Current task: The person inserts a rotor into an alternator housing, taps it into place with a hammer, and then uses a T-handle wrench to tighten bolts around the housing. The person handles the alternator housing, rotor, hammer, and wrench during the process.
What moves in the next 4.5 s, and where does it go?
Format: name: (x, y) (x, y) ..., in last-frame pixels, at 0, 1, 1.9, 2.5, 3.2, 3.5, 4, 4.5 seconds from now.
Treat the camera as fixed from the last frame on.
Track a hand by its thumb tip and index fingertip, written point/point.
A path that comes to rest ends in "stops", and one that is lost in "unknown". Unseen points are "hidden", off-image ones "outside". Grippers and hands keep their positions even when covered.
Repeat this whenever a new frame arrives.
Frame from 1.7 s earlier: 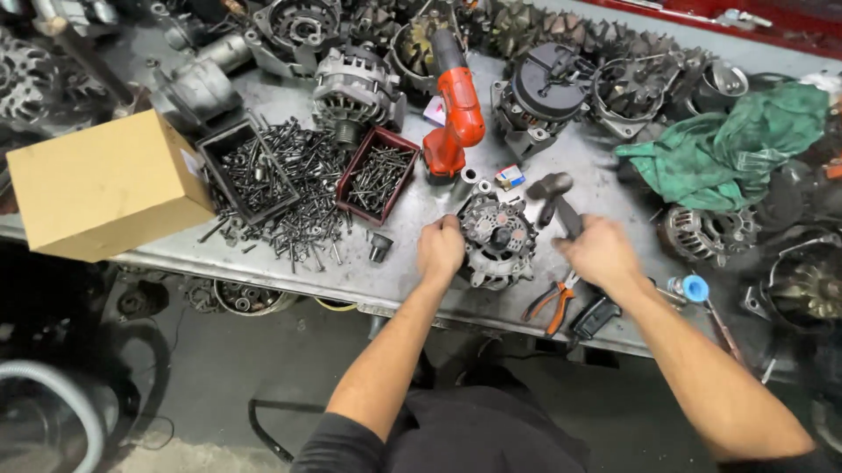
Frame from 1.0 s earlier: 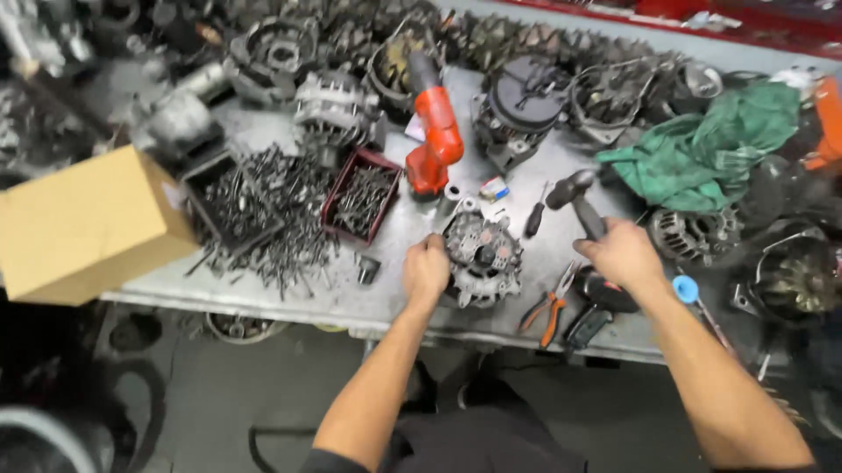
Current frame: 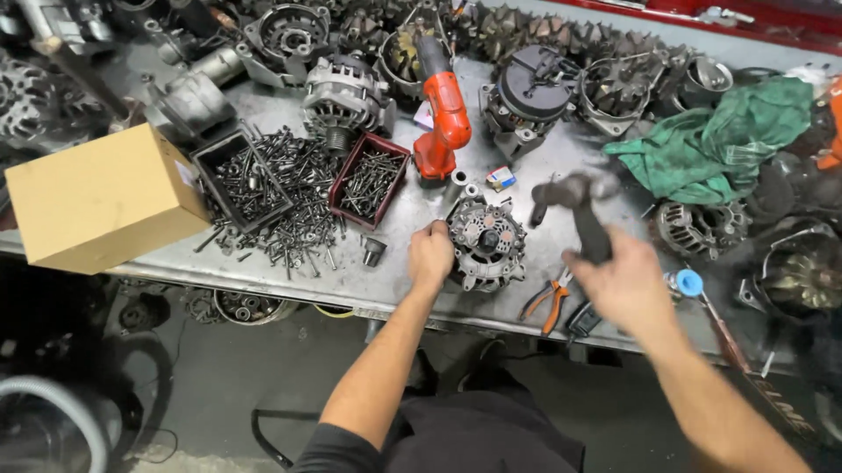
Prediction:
hammer with dark handle: (587, 221) (522, 293) (602, 245) (590, 208) (608, 216) stops
left hand: (437, 225)/(448, 234) (436, 226)/(446, 234) (436, 223)/(444, 233) (437, 222)/(413, 226) (284, 233)/(254, 232) (305, 207)/(245, 193) (296, 184)/(292, 183) (315, 178)/(317, 182)
right hand: (574, 265)/(590, 255) (532, 331)/(542, 301) (602, 269)/(625, 262) (593, 228)/(614, 215) (533, 341)/(532, 329) (485, 368)/(487, 347) (479, 376)/(484, 355) (472, 384)/(479, 368)

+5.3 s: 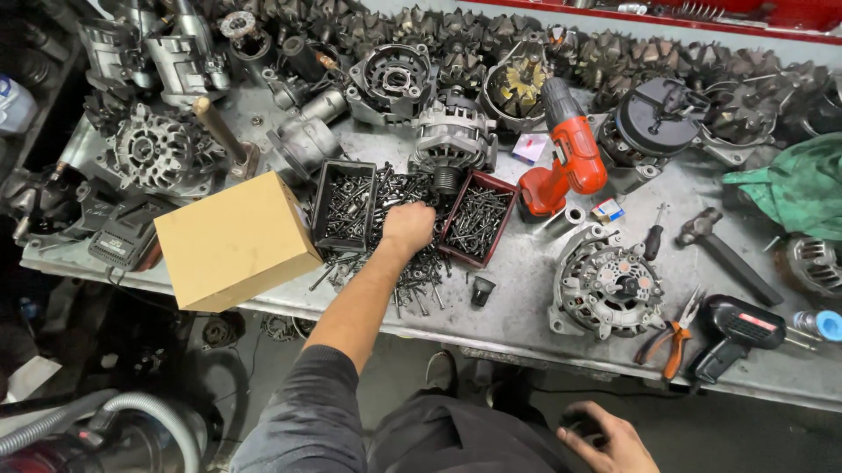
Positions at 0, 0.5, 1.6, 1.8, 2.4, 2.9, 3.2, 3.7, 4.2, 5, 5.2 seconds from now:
long steel bolt: hidden (433, 231) (561, 294) (571, 293) hidden hidden hidden hidden hidden hidden hidden
left hand: (420, 225)/(419, 224) (433, 241)/(439, 235) (557, 307)/(564, 282) (569, 305)/(580, 284) (573, 303)/(587, 291) (566, 296)/(575, 276) (573, 304)/(585, 290) (573, 308)/(589, 297) (566, 305)/(582, 298) (551, 324)/(560, 252) (560, 350)/(567, 257)
right hand: (564, 437)/(570, 415) (554, 421)/(557, 396) (658, 337)/(681, 333) (646, 340)/(655, 339) (624, 345)/(655, 303) (624, 356)/(648, 322) (621, 351)/(648, 318) (624, 351)/(647, 320) (628, 348)/(648, 322) (624, 350)/(657, 276) (610, 351)/(641, 270)

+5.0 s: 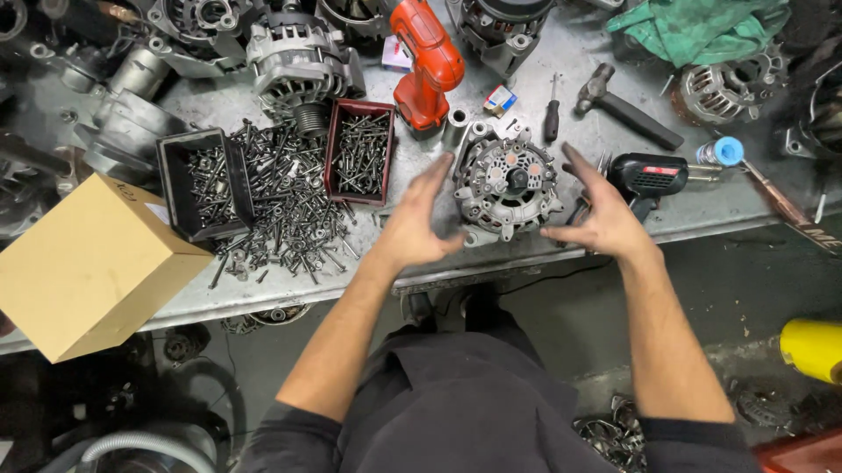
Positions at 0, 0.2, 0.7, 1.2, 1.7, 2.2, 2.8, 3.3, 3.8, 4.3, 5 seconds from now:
left hand: (465, 235)/(454, 155) (480, 258)/(466, 158) (488, 244)/(460, 183) (474, 246)/(459, 208) (470, 236)/(457, 195) (472, 238)/(456, 205) (389, 145)/(386, 134) (375, 118)/(372, 108) (389, 112)/(396, 99) (380, 110)/(379, 99) (410, 108)/(417, 105)
right hand: (544, 237)/(563, 150) (532, 243)/(547, 148) (513, 246)/(562, 173) (531, 261)/(550, 155) (537, 252)/(542, 155) (521, 257)/(558, 168) (577, 255)/(586, 229) (592, 282)/(595, 267) (588, 286)/(589, 273) (586, 295)/(585, 283) (572, 291)/(574, 270)

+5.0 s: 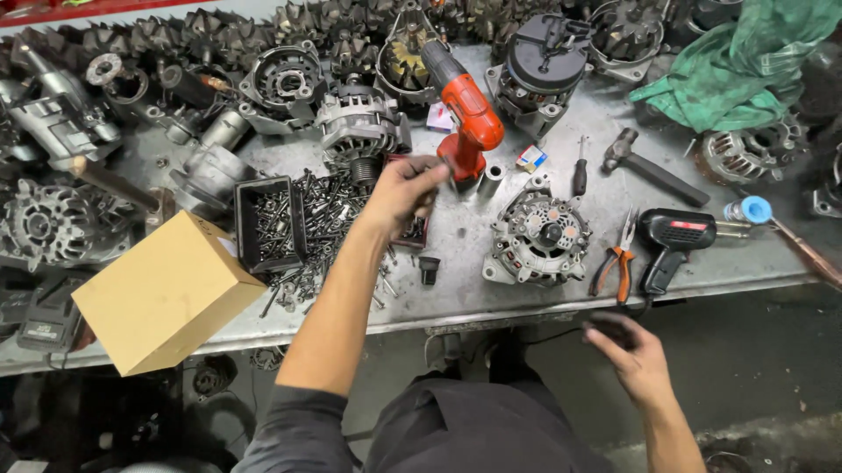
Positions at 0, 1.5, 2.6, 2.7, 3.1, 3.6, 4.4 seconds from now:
small steel screw: hidden (548, 189) (565, 164) (553, 160) (481, 184) hidden hidden
left hand: (445, 171)/(449, 168) (433, 266)/(437, 270) (396, 263)/(385, 264) (383, 269)/(372, 272) (411, 256)/(401, 259) (516, 202)/(516, 190) (525, 206)/(542, 191)
right hand: (593, 338)/(594, 318) (607, 247)/(615, 221) (576, 156)/(582, 151) (569, 149)/(569, 144) (492, 196)/(494, 179) (636, 218)/(637, 208) (590, 247)/(587, 226)

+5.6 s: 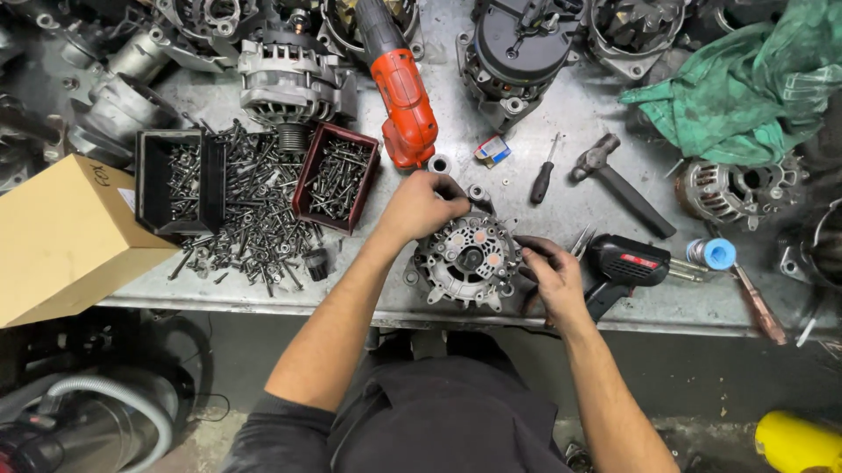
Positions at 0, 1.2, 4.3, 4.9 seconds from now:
silver alternator housing with rotor: (467, 256) (465, 255) (496, 251) (496, 251)
steel T-handle wrench: hidden hidden outside (397, 263)
left hand: (470, 208)/(463, 203) (461, 207)/(462, 190) outside (413, 289)/(418, 290)
right hand: (523, 250)/(520, 239) (495, 292)/(516, 233) unknown

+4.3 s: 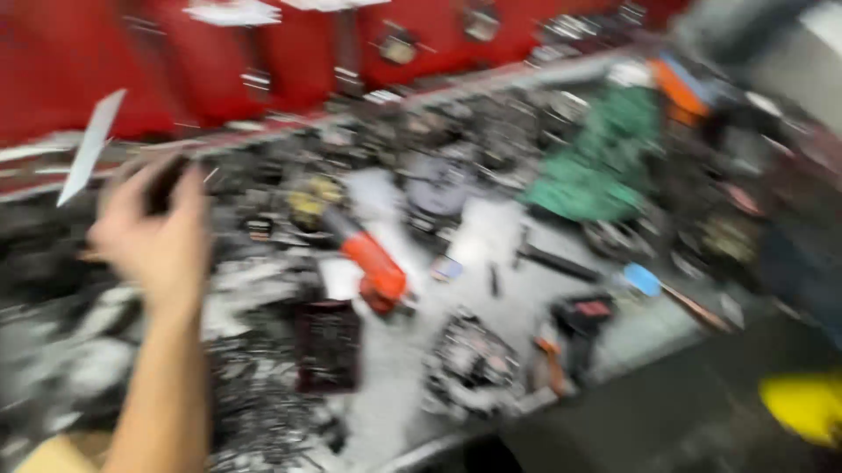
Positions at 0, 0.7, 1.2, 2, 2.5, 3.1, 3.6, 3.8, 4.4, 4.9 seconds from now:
silver alternator housing with rotor: (471, 365) (471, 365) (471, 365) (471, 365) (471, 365) (471, 365) (471, 365) (471, 365) (471, 365) (469, 421)
steel T-handle wrench: (95, 147) (423, 442) (424, 472) (434, 457) (458, 443) (468, 438) (550, 466) outside (688, 453) (630, 417)
left hand: (194, 170)/(179, 156) (446, 462)/(451, 462) outside outside (481, 460)/outside outside outside outside outside outside/(442, 426)

